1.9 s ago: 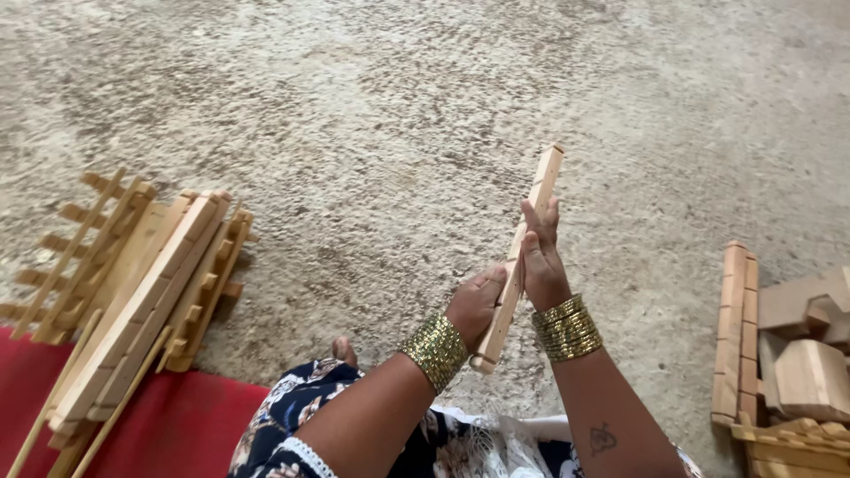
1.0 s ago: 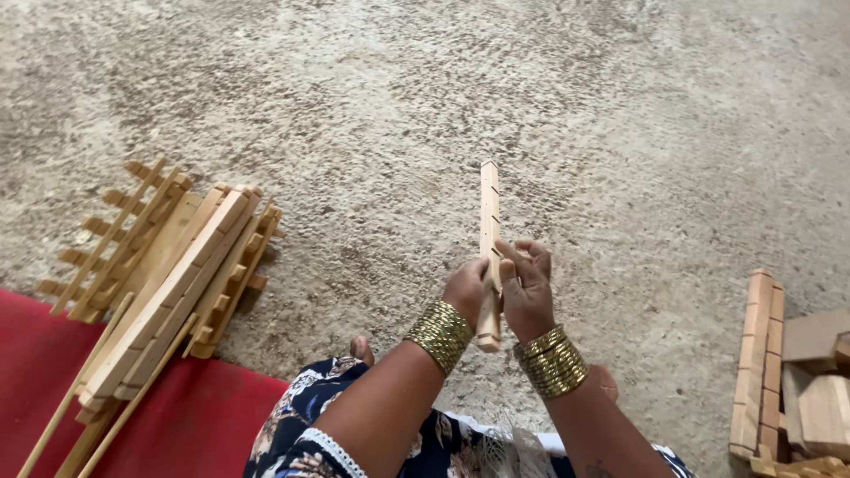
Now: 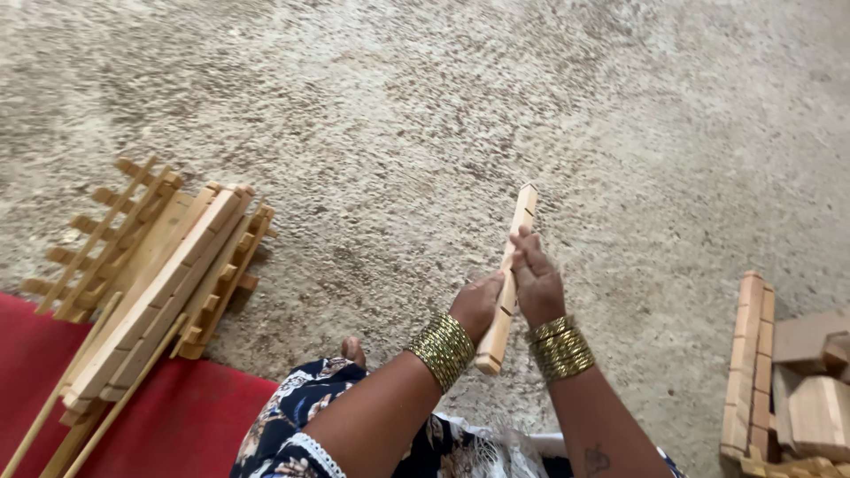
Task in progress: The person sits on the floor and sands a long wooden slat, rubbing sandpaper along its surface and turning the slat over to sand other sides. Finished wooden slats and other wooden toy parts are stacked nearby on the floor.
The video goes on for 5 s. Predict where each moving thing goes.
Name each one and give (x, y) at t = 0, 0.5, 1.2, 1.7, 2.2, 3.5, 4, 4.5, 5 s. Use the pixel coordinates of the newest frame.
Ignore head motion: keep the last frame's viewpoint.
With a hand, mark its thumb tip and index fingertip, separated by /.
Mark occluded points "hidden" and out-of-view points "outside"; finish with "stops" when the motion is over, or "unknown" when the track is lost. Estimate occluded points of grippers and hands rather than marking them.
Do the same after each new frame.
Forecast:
pale grooved wooden slat: (510, 276) (464, 231) (468, 237) (512, 264) (549, 308) (467, 254) (462, 256) (456, 266) (442, 247)
left hand: (503, 272)/(508, 273) (455, 232)/(466, 249) (456, 245)/(477, 263) (496, 272)/(512, 283) (532, 315)/(534, 323) (441, 231)/(447, 236) (423, 233)/(432, 240) (429, 237)/(438, 242) (405, 207)/(411, 221)
right hand: (519, 258)/(509, 244) (461, 299)/(444, 282) (462, 289)/(457, 253) (494, 263)/(501, 235) (605, 247)/(627, 228) (538, 257)/(531, 243) (492, 262)/(485, 243) (473, 275)/(464, 258) (537, 263)/(527, 261)

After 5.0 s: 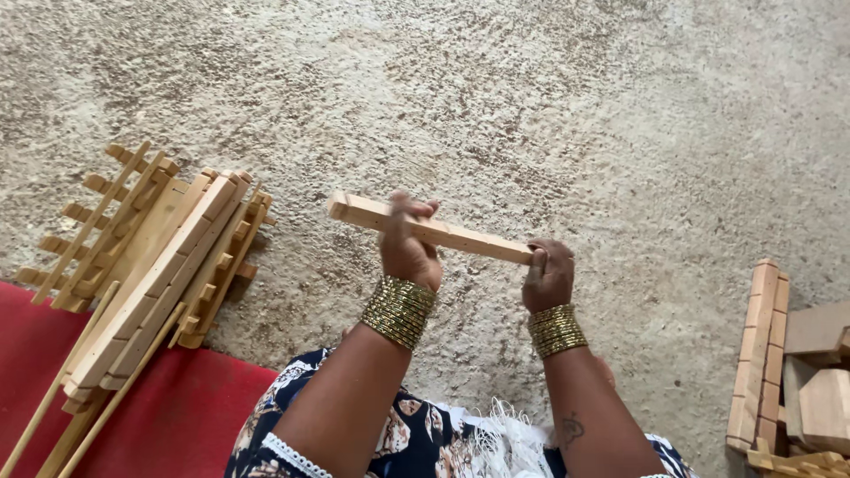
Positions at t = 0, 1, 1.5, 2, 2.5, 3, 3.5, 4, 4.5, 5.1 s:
pale grooved wooden slat: (445, 234) (469, 239) (474, 243) (478, 252) (467, 242) (471, 243) (472, 248) (398, 207) (415, 189) (470, 205)
left hand: (406, 193)/(412, 208) (437, 221)/(442, 229) (432, 216)/(443, 230) (459, 229)/(480, 232) (456, 229)/(472, 231) (439, 225)/(449, 227) (444, 229)/(456, 228) (425, 207)/(441, 210) (427, 208)/(445, 222) (456, 235)/(479, 247)
right hand: (543, 250)/(532, 248) (536, 235)/(520, 236) (550, 242)/(537, 240) (492, 256)/(480, 242) (543, 235)/(534, 230) (556, 241)/(544, 236) (492, 246)/(476, 238) (518, 239)/(505, 242) (479, 252)/(456, 241) (478, 253)/(480, 219)

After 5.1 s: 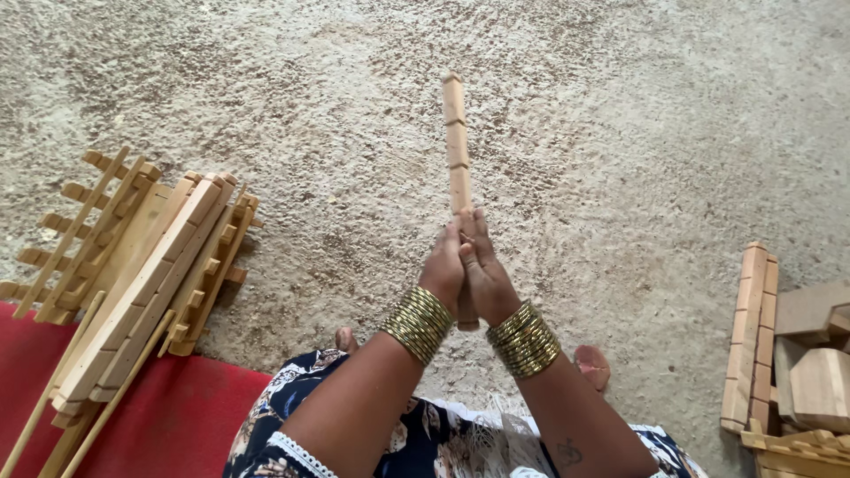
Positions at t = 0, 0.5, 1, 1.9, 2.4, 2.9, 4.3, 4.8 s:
pale grooved wooden slat: (461, 199) (531, 259) (500, 238) (538, 296) (557, 285) (519, 250) (409, 194) (225, 311)
small folded piece of sandpaper: hidden hidden hidden hidden hidden hidden (534, 198) (379, 232)
left hand: (448, 230)/(472, 241) (523, 274)/(523, 294) (492, 247)/(503, 260) (533, 346)/(535, 310) (510, 327)/(502, 319) (522, 280)/(520, 276) (316, 172)/(313, 169) (15, 444)/(116, 369)
right hand: (471, 247)/(471, 213) (562, 215)/(557, 195) (503, 228)/(497, 204) (598, 216)/(589, 204) (650, 236)/(659, 223) (544, 215)/(532, 207) (525, 216)/(518, 201) (343, 223)/(336, 220)

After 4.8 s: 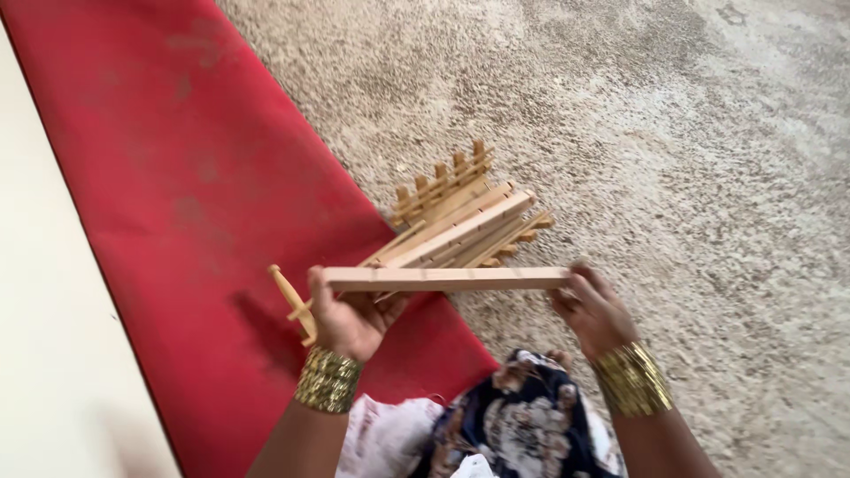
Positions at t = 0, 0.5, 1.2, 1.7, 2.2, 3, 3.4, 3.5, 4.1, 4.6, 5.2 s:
pale grooved wooden slat: (445, 279) (409, 241) (438, 223) (432, 221) (474, 213) stops
small folded piece of sandpaper: (593, 302) (462, 248) (440, 252) (422, 260) (557, 384) outside outside outside outside outside hidden
left hand: (311, 271)/(374, 267) (323, 283)/(352, 267) (342, 256)/(366, 256) (347, 266)/(345, 246) (377, 251)/(364, 226) outside outside outside outside outside outside
right hand: (577, 277)/(568, 271) (455, 259)/(456, 250) (433, 257)/(430, 250) (412, 269)/(412, 260) (655, 420)/(656, 409) outside outside outside outside outside outside

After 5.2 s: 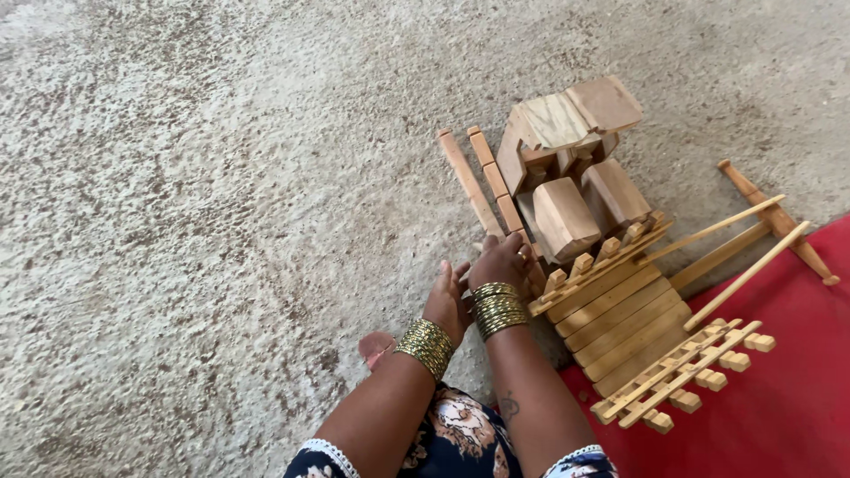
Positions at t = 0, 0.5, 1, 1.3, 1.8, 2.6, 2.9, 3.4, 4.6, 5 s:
reddish grooved wooden slat: (479, 203) (443, 230) (323, 230) (182, 324) (111, 420) (229, 347) (159, 371) (225, 365) (105, 382) (219, 363)
small folded piece of sandpaper: hidden hidden (412, 257) (381, 255) (344, 291) (293, 284) (230, 320) (286, 303) (209, 373) (288, 275)
left hand: (443, 261)/(474, 263) (441, 257)/(465, 260) (389, 263)/(400, 252) (253, 313)/(259, 300) (208, 376)/(212, 367) (293, 330)/(312, 317) (260, 325)/(284, 317) (302, 339)/(304, 311) (211, 323)/(248, 312) (293, 322)/(317, 315)
right hand: (486, 240)/(498, 243) (474, 256)/(473, 241) (404, 266)/(407, 256) (375, 275)/(377, 266) (315, 313)/(324, 287) (304, 300)/(295, 277) (271, 352)/(247, 333) (291, 309)/(274, 287) (244, 382)/(212, 382) (285, 286)/(275, 258)

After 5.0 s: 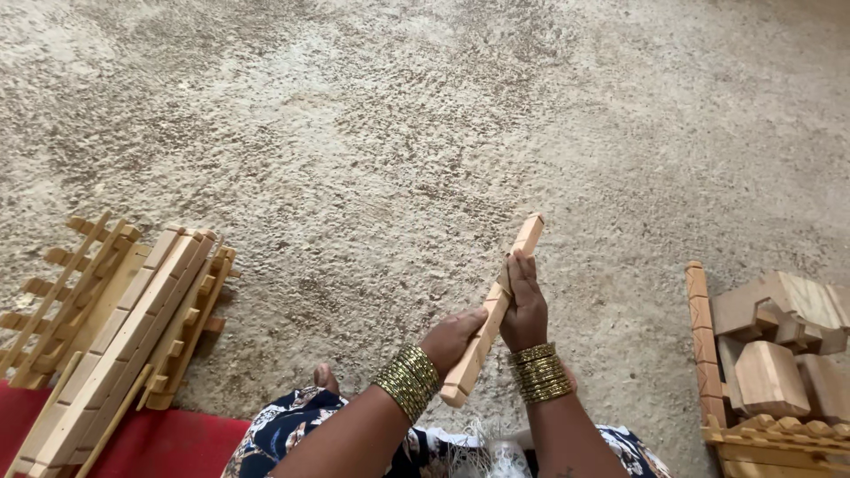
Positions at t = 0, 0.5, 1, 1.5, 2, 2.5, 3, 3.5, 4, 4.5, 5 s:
reddish grooved wooden slat: (495, 307) (430, 266) (453, 269) (478, 291) (435, 271) (420, 262) (449, 275) (446, 267) (471, 280) stops
small folded piece of sandpaper: (505, 276) (429, 294) (444, 282) (483, 279) (434, 283) (419, 295) (450, 294) (441, 291) (481, 282) stops
left hand: (478, 310)/(488, 317) (422, 272)/(443, 274) (440, 282)/(457, 292) (461, 296)/(474, 304) (440, 285)/(445, 290) (404, 263)/(429, 270) (432, 281)/(450, 286) (429, 279)/(447, 282) (460, 287)/(470, 281) stops
right hand: (498, 282)/(504, 259) (442, 317)/(427, 300) (446, 303)/(438, 287) (477, 288)/(478, 268) (438, 310)/(436, 288) (426, 325)/(417, 308) (454, 301)/(451, 277) (444, 305)/(437, 289) (481, 283)/(480, 274) stops

